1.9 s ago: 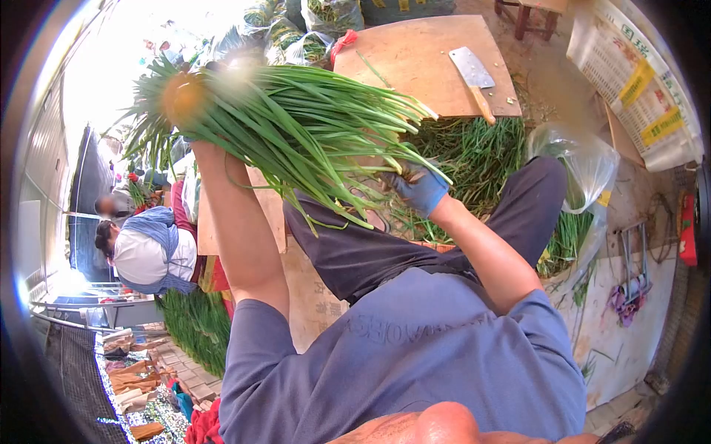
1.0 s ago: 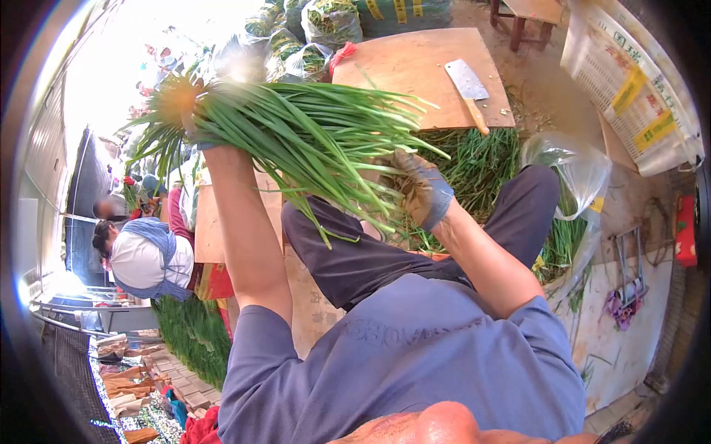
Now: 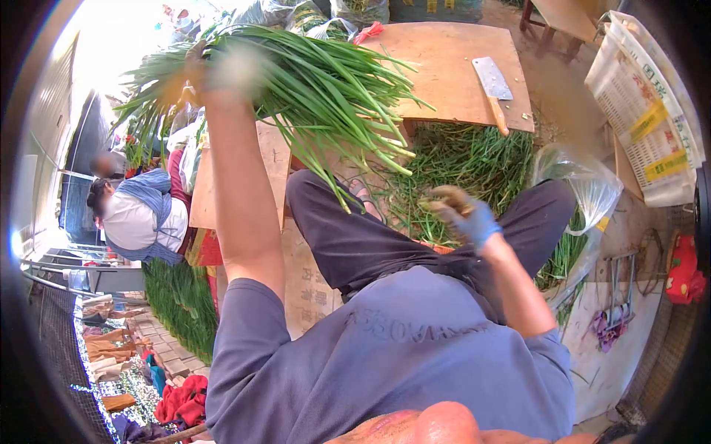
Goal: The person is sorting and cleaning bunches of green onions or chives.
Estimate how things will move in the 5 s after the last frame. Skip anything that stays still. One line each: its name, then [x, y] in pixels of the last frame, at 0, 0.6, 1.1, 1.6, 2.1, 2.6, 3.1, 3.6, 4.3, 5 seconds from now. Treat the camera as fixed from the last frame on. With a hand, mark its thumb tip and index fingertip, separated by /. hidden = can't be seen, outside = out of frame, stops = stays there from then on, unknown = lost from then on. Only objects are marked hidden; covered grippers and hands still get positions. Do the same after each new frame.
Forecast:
bunch of green chives: [280, 83] [275, 85] [280, 75] [298, 84] [301, 77] [305, 87] [312, 90] [304, 92] [321, 100] [316, 99]
left hand: [209, 48]/[222, 40] [208, 45]/[226, 35] [207, 40]/[225, 26] [211, 42]/[222, 34] [243, 35]/[272, 26] [246, 45]/[261, 36] [243, 48]/[260, 36] [246, 47]/[257, 43] [245, 55]/[255, 45] [246, 56]/[259, 46]
right hand: [433, 211]/[433, 198] [438, 217]/[446, 217] [373, 201]/[376, 191] [416, 165]/[425, 141] [390, 69]/[375, 62] [451, 93]/[448, 99] [414, 162]/[421, 149] [411, 135]/[409, 140] [422, 173]/[410, 151] [435, 174]/[445, 163]

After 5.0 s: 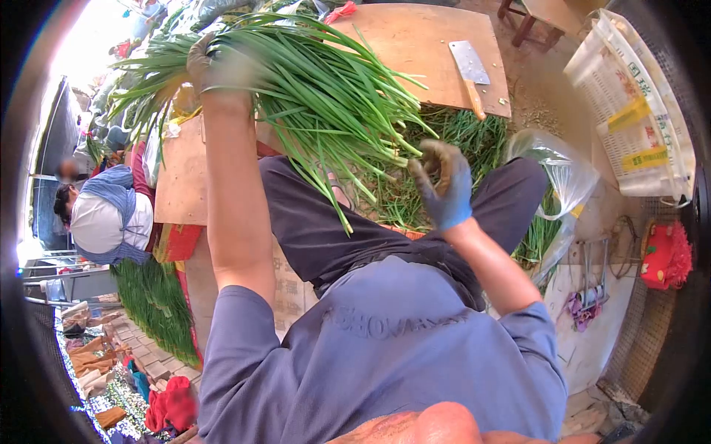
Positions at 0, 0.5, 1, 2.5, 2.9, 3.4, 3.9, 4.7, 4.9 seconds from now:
bunch of green chives: [283, 80] [285, 82] [282, 91] [291, 108] [271, 108] [265, 117] hidden hidden hidden
left hand: [208, 35]/[223, 24] [213, 44]/[235, 30] [214, 49]/[237, 31] [189, 55]/[212, 34] [143, 31]/outside unknown
right hand: [413, 162]/[425, 149] [382, 135]/[384, 136] [467, 131]/[442, 160] [400, 130]/[390, 116] [477, 135]/[470, 146] [414, 171]/[403, 152] [433, 208]/[434, 199] [387, 183]/[361, 146] [403, 158]/[388, 160]

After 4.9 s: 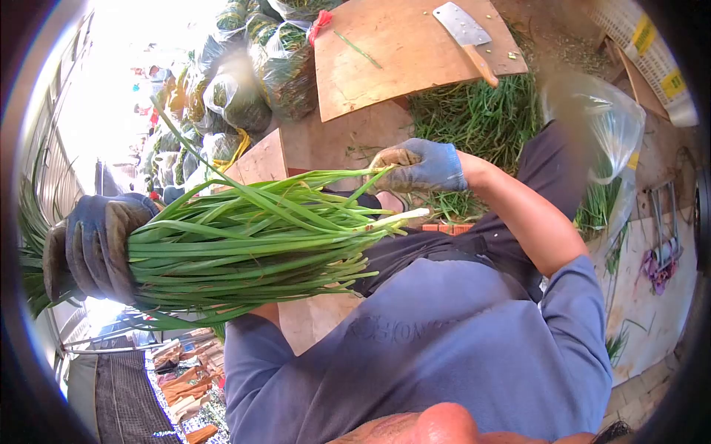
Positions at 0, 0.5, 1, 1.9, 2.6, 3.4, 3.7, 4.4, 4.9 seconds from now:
bunch of green chives: hidden hidden hidden [220, 235] [214, 251] [202, 226] [197, 221] [219, 202] [224, 196]
right hand: [381, 185]/[372, 187] [401, 151]/[376, 149] [383, 161]/[369, 153] [405, 160]/[379, 145] [407, 163]/[399, 133] outside [318, 189]/[287, 164] [195, 165]/[199, 157] [264, 176]/[270, 160]

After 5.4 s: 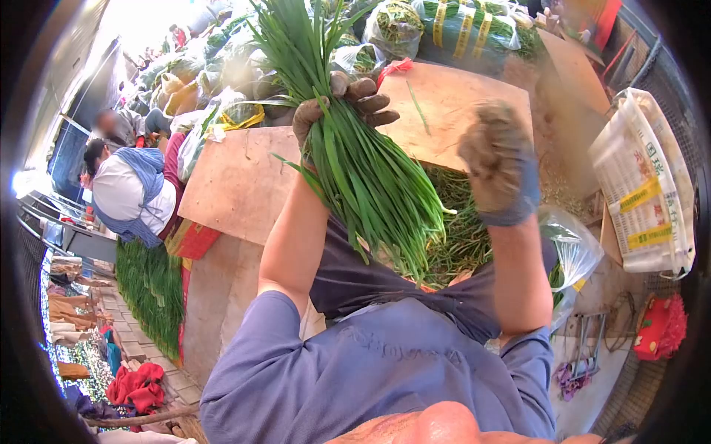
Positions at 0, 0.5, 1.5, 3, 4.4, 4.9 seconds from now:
bunch of green chives: [355, 158] [358, 151] [337, 135] [346, 151] [356, 145] [344, 138]
left hand: [319, 100]/[339, 89] [265, 57]/[278, 51] [236, 40]/[239, 36] [271, 60]/[279, 58] [311, 53]/[325, 58] [276, 65]/[311, 62]
right hand: [495, 117]/[479, 111] [464, 256]/[468, 238] [440, 193]/[434, 185] [491, 194]/[476, 193] [429, 200]/[439, 191] [485, 171]/[479, 174]

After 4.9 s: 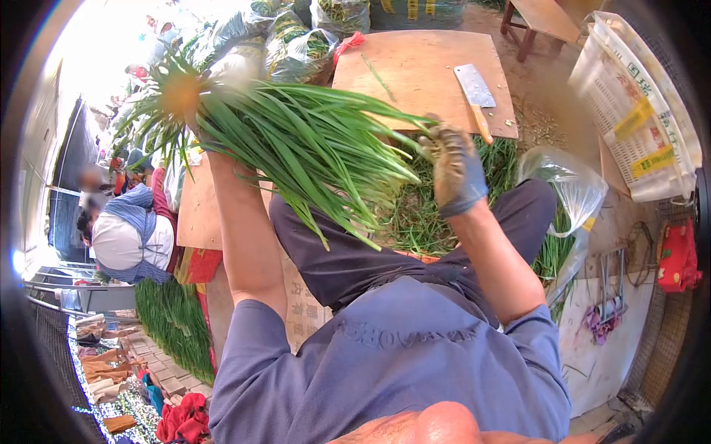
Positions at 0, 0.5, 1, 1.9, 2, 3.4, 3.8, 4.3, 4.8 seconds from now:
bunch of green chives: [280, 133] [267, 128] [284, 123] [296, 124] [296, 123] [304, 136] [292, 128] [270, 107] [281, 87]
left hand: [194, 87]/[223, 73] [197, 84]/[204, 77] [225, 79]/[227, 72] [261, 74]/[259, 69] [263, 75]/[260, 69] [230, 93]/[252, 82] [223, 79]/[245, 69] [189, 61]/[208, 50] [206, 29]/[220, 28]
right hand: [443, 124]/[438, 129] [451, 217]/[458, 196] [401, 158]/[394, 154] [392, 154]/[379, 147] [390, 158]/[377, 153] [436, 185]/[416, 191] [482, 172]/[482, 186] [440, 219]/[444, 210] [427, 159]/[434, 138]

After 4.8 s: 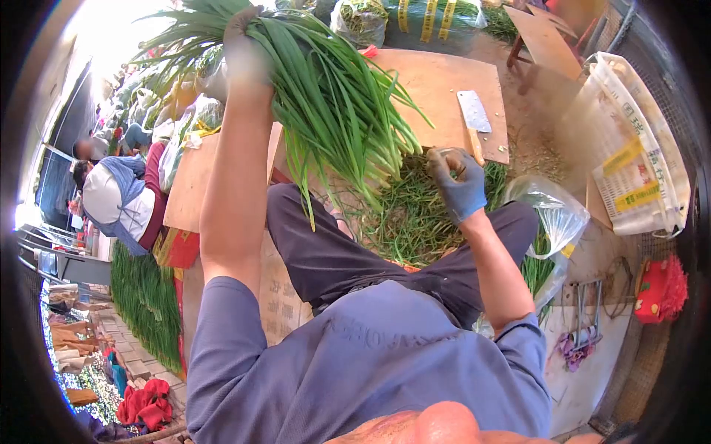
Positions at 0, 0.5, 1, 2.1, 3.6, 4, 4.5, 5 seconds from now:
bunch of green chives: [306, 80] [405, 117] [491, 156] [493, 169] [496, 156] [489, 154] [482, 149] [490, 171]
left hand: [250, 12]/[263, 14] [421, 11]/[420, 24] [583, 127]/[579, 77] [417, 175]/[413, 147] [388, 181]/[394, 183] [424, 244]/[427, 237] [428, 191]/[431, 191] [355, 162]/[352, 155]
right hand: [425, 165]/[434, 148] [464, 108]/[419, 86] [547, 117]/[522, 90] [558, 138]/[541, 127] [558, 150]/[544, 136] [554, 150]/[539, 131] [547, 150]/[530, 132] [559, 146]/[543, 135]

